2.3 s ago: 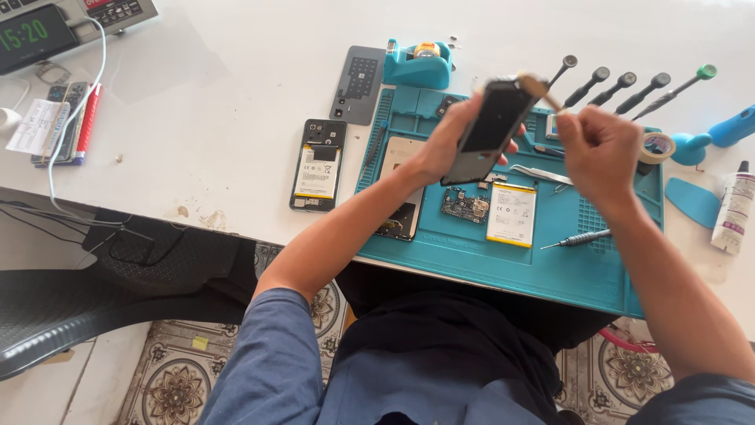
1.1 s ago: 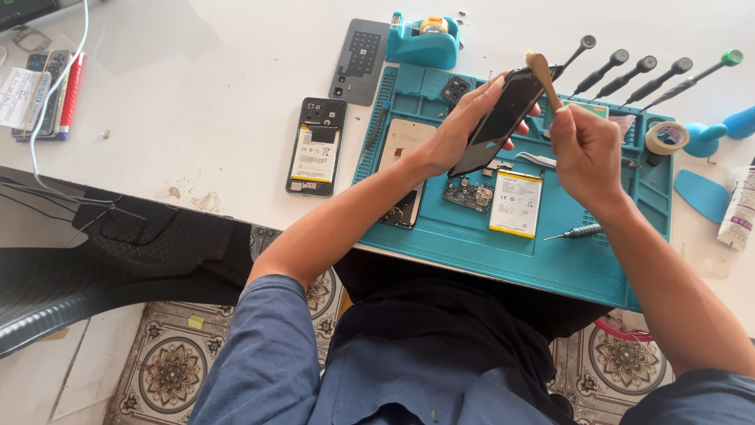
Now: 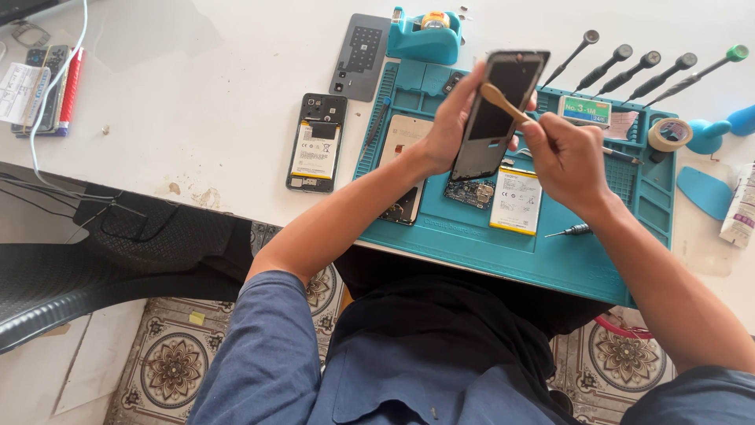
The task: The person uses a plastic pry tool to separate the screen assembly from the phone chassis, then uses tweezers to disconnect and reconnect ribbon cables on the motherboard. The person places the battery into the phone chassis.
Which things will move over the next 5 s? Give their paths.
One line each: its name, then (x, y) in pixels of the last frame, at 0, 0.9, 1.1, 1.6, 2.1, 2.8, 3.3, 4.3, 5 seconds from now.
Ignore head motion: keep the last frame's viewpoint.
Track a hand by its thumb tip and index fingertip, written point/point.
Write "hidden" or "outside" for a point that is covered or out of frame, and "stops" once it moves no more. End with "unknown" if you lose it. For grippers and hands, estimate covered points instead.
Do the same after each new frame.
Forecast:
black phone chassis frame: (499, 114) (511, 58) (555, 49) (567, 101) (557, 85) (553, 84) (554, 103) (488, 56) (522, 74)
wooden toothbrush: (523, 117) (537, 141) (577, 102) (609, 72) (615, 61) (629, 59) (609, 79) (544, 131) (535, 135)
left hand: (474, 67)/(529, 83) (448, 10)/outside outside (543, 50)/(598, 81) (539, 32)/(592, 55) (535, 35)/(588, 51) (545, 48)/(587, 77) (428, 23)/(497, 15) (479, 28)/(548, 41)
right hand: (526, 123)/(540, 152) (547, 145)/(572, 163) (584, 106)/(610, 132) (616, 82)/(626, 119) (623, 72)/(628, 112) (635, 72)/(634, 112) (622, 90)/(619, 125) (558, 136)/(581, 167) (552, 139)/(578, 169)

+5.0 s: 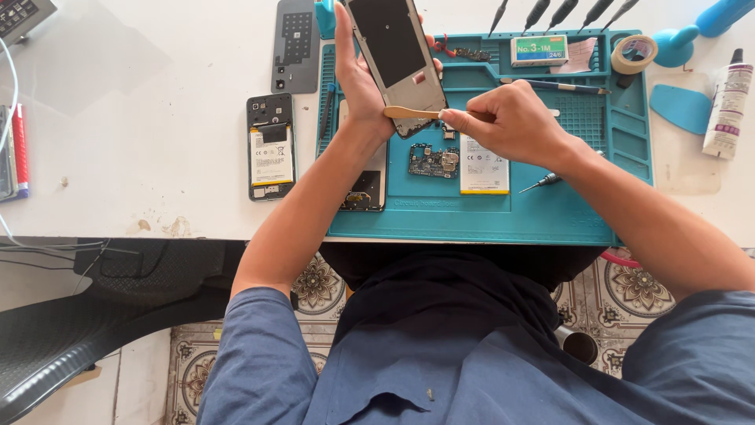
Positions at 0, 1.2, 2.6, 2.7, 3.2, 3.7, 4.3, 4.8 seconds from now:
black phone chassis frame: (398, 59) (408, 60) (468, 35) (469, 35) (467, 34) (465, 35) (462, 43) (540, 6)
wooden toothbrush: (436, 114) (471, 72) (436, 77) stops
phone screen panel with orange ribbon cable: (366, 161) (366, 161) (366, 161) (366, 161) (364, 143) (369, 122) (371, 112) (384, 10)
left hand: (334, 22)/(415, 18) (381, 15)/(383, 21) (402, 182)/(329, 156) (396, 178)/(330, 154) (376, 140)/(352, 134) (352, 112)/(341, 120) (356, 138)/(319, 94) (376, 18)/outside
right hand: (451, 116)/(487, 140) (481, 77)/(488, 70) (493, 54)/(503, 30) (490, 54)/(502, 32) (489, 58)/(504, 37) (489, 59)/(500, 37) (489, 65)/(486, 41) (584, 1)/(508, 46)

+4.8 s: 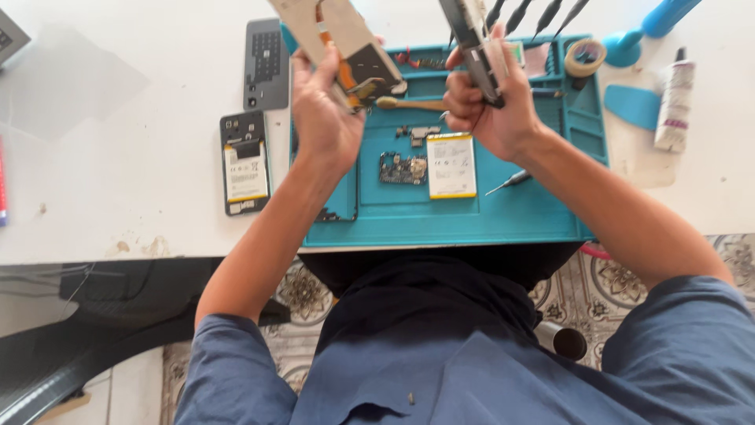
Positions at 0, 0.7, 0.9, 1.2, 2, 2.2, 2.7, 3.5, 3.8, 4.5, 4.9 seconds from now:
black phone chassis frame: (470, 35) (454, 33) (457, 35) (455, 40) (443, 40) (424, 48) (394, 57) (395, 57) (388, 69) (377, 64) (365, 64)
phone screen panel with orange ribbon cable: (336, 45) (386, 62) (399, 59) (397, 72) (400, 67) (394, 69) (372, 59) (383, 69) (378, 76) (369, 72) (359, 72)
left hand: (329, 52)/(329, 32) (390, 79)/(370, 26) (416, 96)/(388, 28) (421, 100)/(405, 36) (421, 96)/(406, 41) (410, 90)/(403, 43) (381, 80)/(382, 44) (402, 90)/(401, 54) (391, 79)/(397, 53) (370, 75)/(387, 46) (343, 71)/(376, 43)
right hand: (505, 31)/(449, 70) (475, 68)/(422, 46) (474, 68)/(420, 45) (467, 81)/(422, 59) (449, 98)/(416, 55) (429, 110)/(416, 73) (415, 121)/(423, 74) (415, 117)/(426, 58) (418, 102)/(422, 55) (423, 133)/(431, 87) (385, 212)/(375, 124)

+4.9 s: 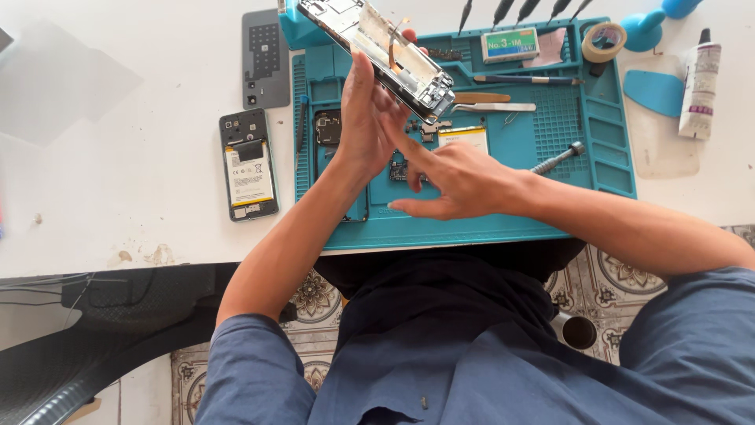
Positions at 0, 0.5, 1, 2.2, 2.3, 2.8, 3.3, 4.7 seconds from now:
black phone chassis frame: (377, 50) (383, 60) (405, 72) (402, 54) (403, 54) (403, 55) (422, 50) (411, 58)
phone screen panel with orange ribbon cable: (373, 59) (378, 67) (398, 76) (394, 61) (394, 61) (395, 62) hidden hidden
left hand: (354, 58)/(388, 26) (338, 60)/(393, 26) (372, 70)/(410, 28) (404, 90)/(395, 32) (399, 86)/(391, 29) (398, 85)/(390, 25) (401, 60)/(419, 45) (376, 47)/(402, 49)
right hand: (401, 211)/(389, 116) (404, 208)/(382, 176) (452, 87)/(474, 34) (420, 132)/(431, 60) (422, 131)/(432, 60) (423, 132)/(434, 63) (433, 111)/(455, 59) (633, 411)/(612, 368)

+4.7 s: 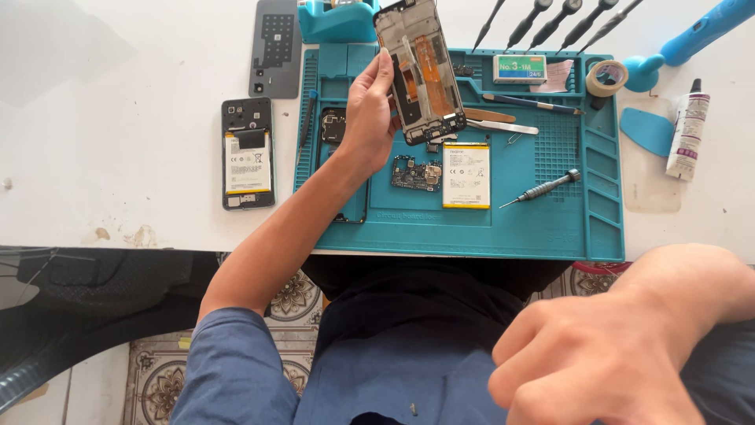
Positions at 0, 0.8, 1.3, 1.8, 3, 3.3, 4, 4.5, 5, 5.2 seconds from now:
black phone chassis frame: (420, 71) (388, 52) (361, 48) (370, 59) (384, 81) (406, 109) (418, 127) (416, 129) stops
phone motherboard: (416, 174) (416, 174) (416, 174) (413, 175) (451, 87) (459, 60) (437, 81) (432, 86) (426, 84) (425, 83)
left hand: (388, 56)/(412, 61) (345, 30)/(392, 22) (304, 29)/(367, 6) (354, 66)/(382, 7) (391, 52)/(413, 59) (404, 73)/(427, 58) (395, 70)/(445, 85) (393, 71)/(442, 89) stops
right hand: outside/(590, 395) (607, 418)/(600, 412) (441, 195)/(440, 159) (424, 194)/(430, 163) (472, 93)/(482, 72) (479, 78)/(483, 55) (449, 117)/(458, 55) (444, 121)/(456, 82) (444, 117)/(454, 88) (441, 116)/(452, 94)

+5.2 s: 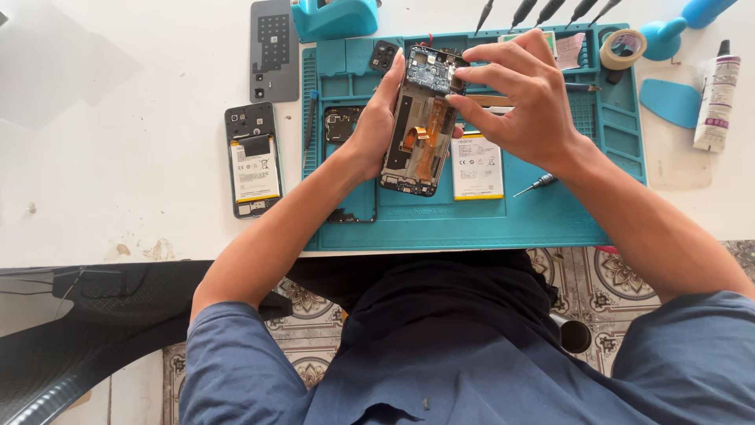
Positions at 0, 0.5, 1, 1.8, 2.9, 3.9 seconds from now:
left hand: (398, 60)/(449, 80) (420, 72)/(444, 86) (433, 83)/(446, 88) (441, 92)/(447, 84) (435, 86)/(451, 91) (440, 96)/(453, 92)
right hand: (453, 104)/(463, 79) (454, 99)/(475, 83) (458, 93)/(477, 87) (463, 91)/(471, 81) (458, 93)/(477, 39) (461, 95)/(466, 67)

